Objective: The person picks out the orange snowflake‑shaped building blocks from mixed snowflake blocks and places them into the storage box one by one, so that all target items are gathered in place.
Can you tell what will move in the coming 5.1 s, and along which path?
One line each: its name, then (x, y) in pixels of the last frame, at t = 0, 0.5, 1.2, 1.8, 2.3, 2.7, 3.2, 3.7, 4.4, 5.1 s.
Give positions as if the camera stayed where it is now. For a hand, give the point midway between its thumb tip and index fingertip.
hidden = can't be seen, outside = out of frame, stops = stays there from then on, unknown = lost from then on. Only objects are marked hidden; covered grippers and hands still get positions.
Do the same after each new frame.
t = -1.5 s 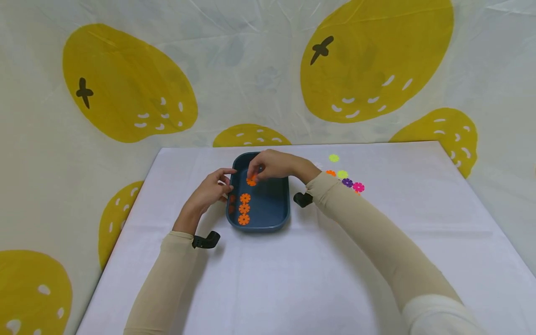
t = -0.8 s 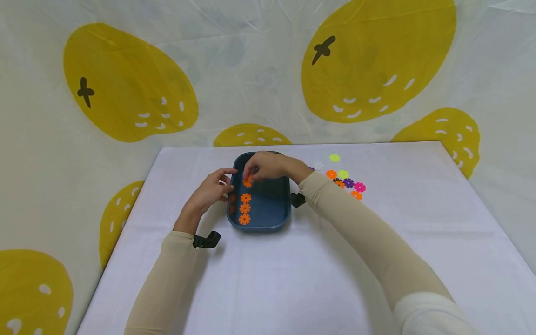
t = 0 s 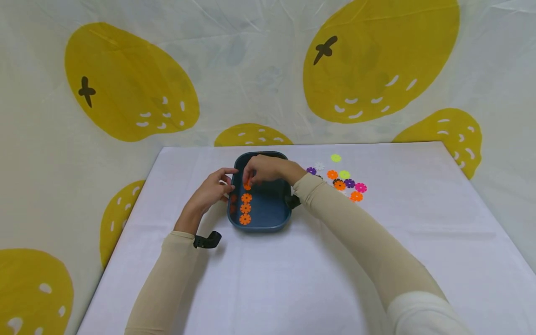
right hand: (252, 184) (253, 187) (257, 188) (261, 184) (271, 176) (281, 175) (298, 174) (307, 178) (321, 187) (323, 189)

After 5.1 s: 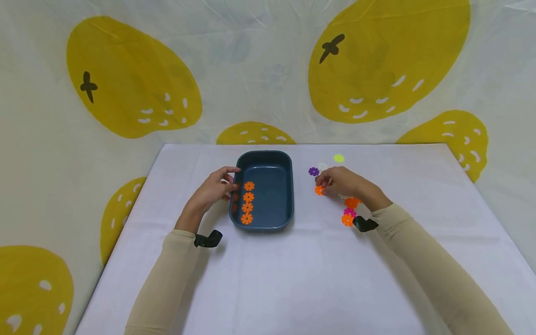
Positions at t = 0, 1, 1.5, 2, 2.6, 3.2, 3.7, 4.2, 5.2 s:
orange snowflake block: (320, 190) (320, 190) (321, 190) (321, 190) (320, 190) (320, 190) (315, 186) (308, 183) (291, 177)
right hand: (326, 190) (327, 191) (328, 191) (327, 191) (329, 192) (326, 192) (322, 188) (315, 184) (297, 179)

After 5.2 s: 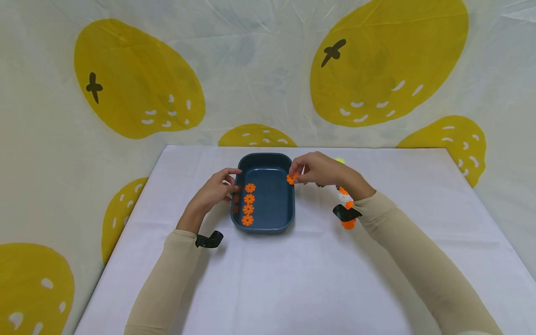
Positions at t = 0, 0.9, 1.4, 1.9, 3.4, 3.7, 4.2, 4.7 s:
orange snowflake block: (292, 179) (278, 175) (269, 174) (262, 174) (253, 176) stops
right hand: (299, 181) (283, 176) (275, 174) (269, 173) (259, 175) stops

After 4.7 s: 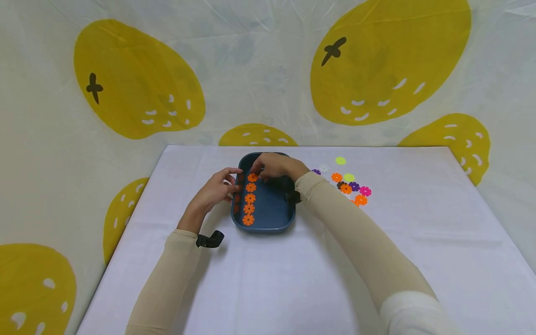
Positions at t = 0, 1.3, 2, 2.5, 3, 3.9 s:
right hand: (260, 176) (277, 174) (290, 178) (302, 183) (317, 191) (339, 207)

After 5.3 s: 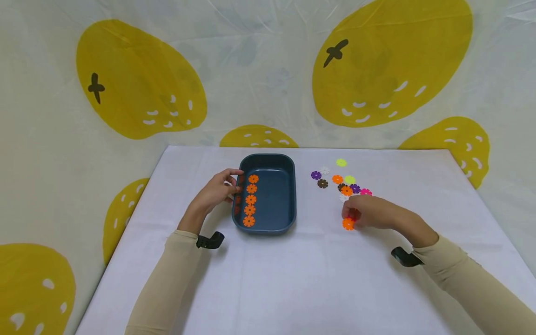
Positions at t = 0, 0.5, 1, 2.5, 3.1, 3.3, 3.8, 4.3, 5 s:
orange snowflake block: (348, 223) (347, 223) (347, 224) (341, 225) (333, 219) (330, 217) (316, 208) (300, 200) (285, 201)
right hand: (356, 224) (355, 224) (354, 223) (346, 226) (339, 219) (336, 218) (323, 210) (307, 203) (293, 204)

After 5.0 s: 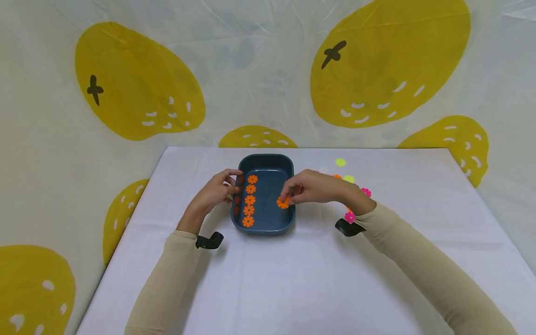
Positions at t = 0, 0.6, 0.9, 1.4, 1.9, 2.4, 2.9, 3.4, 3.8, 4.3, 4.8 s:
orange snowflake block: (283, 202) (276, 203) (273, 203) (267, 207) (266, 214) (264, 220) stops
right hand: (292, 204) (282, 204) (277, 203) (272, 205) (269, 213) (269, 219) (266, 220) (267, 218) (271, 212) (281, 205) (295, 199)

